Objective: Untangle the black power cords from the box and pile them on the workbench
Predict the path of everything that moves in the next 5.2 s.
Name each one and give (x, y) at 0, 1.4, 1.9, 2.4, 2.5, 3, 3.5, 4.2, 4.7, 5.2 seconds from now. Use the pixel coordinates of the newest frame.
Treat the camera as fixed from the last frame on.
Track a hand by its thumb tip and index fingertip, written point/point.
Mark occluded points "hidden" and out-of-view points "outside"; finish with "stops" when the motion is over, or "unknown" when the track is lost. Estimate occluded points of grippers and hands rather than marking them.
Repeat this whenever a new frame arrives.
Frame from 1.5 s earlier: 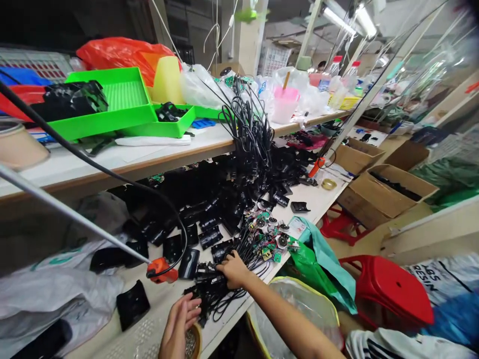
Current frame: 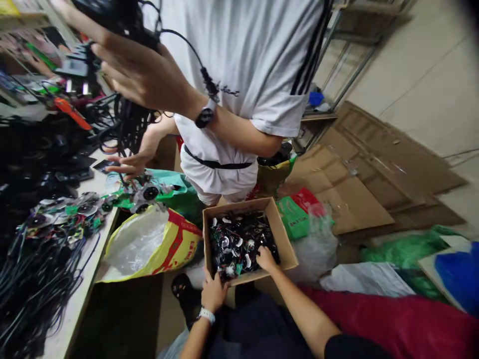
bundle of black power cords with plugs: hidden (260, 247) (226, 228) (200, 240) (194, 247) (148, 270) (233, 246) (214, 252) (270, 230) (266, 221)
black power cord: hidden hidden (289, 212) (327, 199) (335, 206) (376, 192) (330, 190) (417, 168) (320, 200) (295, 226)
left hand: (224, 282)/(219, 274) (280, 254)/(275, 239) (242, 229)/(235, 228) (204, 237)/(195, 221) (205, 240)/(187, 232) (172, 241)/(139, 247) (249, 235)/(204, 229) (236, 220)/(193, 219) (299, 206)/(271, 224) (298, 238)/(275, 208)
right hand: (258, 255)/(259, 252) (265, 247)/(267, 241) (308, 221)/(291, 206) (337, 182)/(326, 189) (350, 180)/(339, 188) (356, 186)/(354, 182) (411, 154)/(355, 190) outside/(402, 175) (313, 182)/(306, 191) (278, 221)/(247, 194)

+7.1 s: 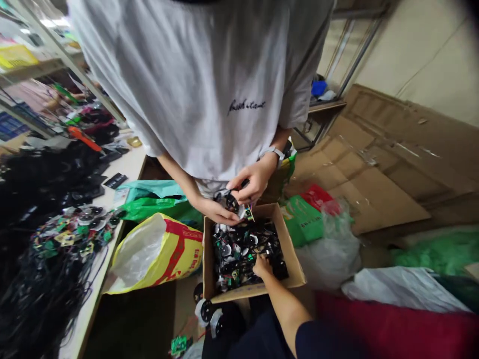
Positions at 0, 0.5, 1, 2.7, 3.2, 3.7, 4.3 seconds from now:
bundle of black power cords with plugs: hidden hidden hidden (117, 335) outside outside (206, 319)
right hand: (255, 267)/(257, 258) (262, 272)/(259, 268) (273, 321)/(234, 289) (258, 257)/(256, 255) (262, 278)/(263, 279) (269, 243)/(263, 234) (254, 273)/(239, 249)

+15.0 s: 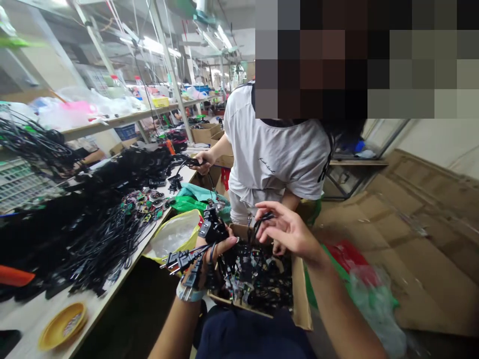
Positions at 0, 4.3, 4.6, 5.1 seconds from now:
left hand: (233, 239)/(232, 233) (234, 262)/(230, 246) (232, 250)/(230, 239) unknown
right hand: (262, 227)/(255, 208) (260, 243)/(254, 237) (251, 243)/(255, 244) (305, 203)/(298, 218)

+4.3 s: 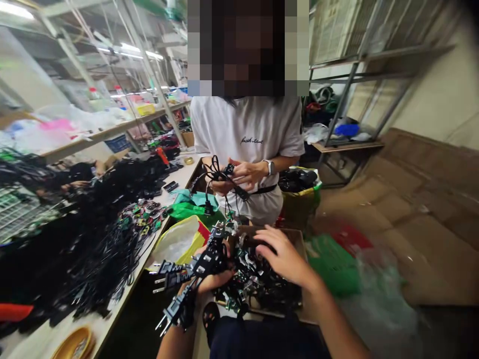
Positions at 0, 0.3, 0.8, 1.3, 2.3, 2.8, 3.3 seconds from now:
bundle of black power cords with plugs: (208, 264) (201, 258) (205, 255) (209, 250) (217, 260) (139, 242) (44, 206)
left hand: (230, 274)/(226, 255) (226, 263)/(223, 250) unknown
right hand: (257, 247)/(251, 241) (246, 250)/(251, 250) (295, 205)/(291, 222) (234, 271)/(217, 212) (210, 288)/(205, 272) (219, 266)/(225, 267) (225, 248)/(195, 271)

